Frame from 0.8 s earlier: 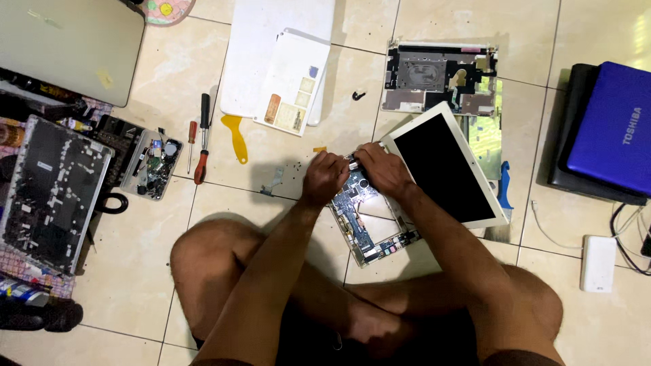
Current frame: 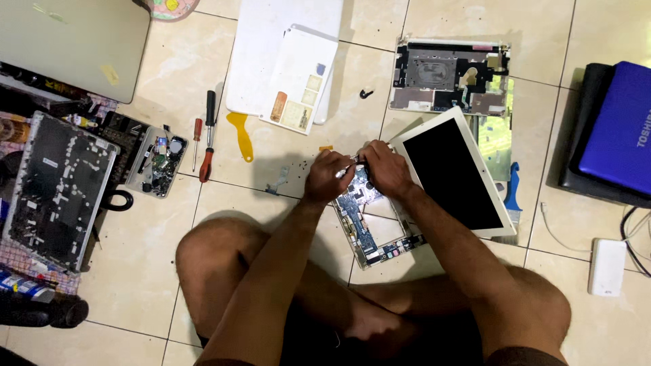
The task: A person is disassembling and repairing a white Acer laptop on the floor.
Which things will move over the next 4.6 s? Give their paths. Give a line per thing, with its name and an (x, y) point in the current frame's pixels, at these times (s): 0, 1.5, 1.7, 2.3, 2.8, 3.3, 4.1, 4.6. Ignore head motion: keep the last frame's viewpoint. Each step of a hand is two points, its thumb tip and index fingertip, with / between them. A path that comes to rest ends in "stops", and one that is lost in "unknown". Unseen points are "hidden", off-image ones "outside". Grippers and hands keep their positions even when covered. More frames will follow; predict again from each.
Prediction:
left hand: (355, 165)/(353, 164) (353, 163)/(354, 165) (355, 164)/(356, 165) (353, 163)/(355, 164) (354, 167)/(358, 166) (365, 164)/(362, 160) stops

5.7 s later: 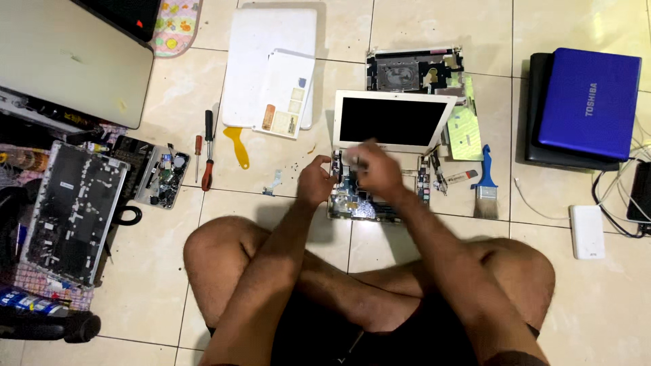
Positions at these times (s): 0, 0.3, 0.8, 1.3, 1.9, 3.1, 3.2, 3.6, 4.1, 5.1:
white Acer laptop with exposed motherboard: (387, 155) (387, 154) (385, 154) (387, 155) (387, 154) (379, 138) stops
left hand: (336, 178)/(331, 162) (338, 177)/(331, 162) (339, 177)/(332, 162) (338, 174)/(332, 161) (336, 187)/(327, 166) (370, 244)/(373, 218) (366, 221)/(360, 211) (354, 207)/(356, 201) (355, 205)/(358, 204) (356, 206)/(359, 206)
right hand: (357, 172)/(345, 152) (343, 158)/(344, 152) (363, 155)/(371, 155) (416, 179)/(420, 172) (396, 223)/(393, 200) (376, 199)/(373, 191) (372, 204)/(370, 199) (403, 175)/(401, 175) (392, 191)/(386, 188) (368, 209)/(365, 206)

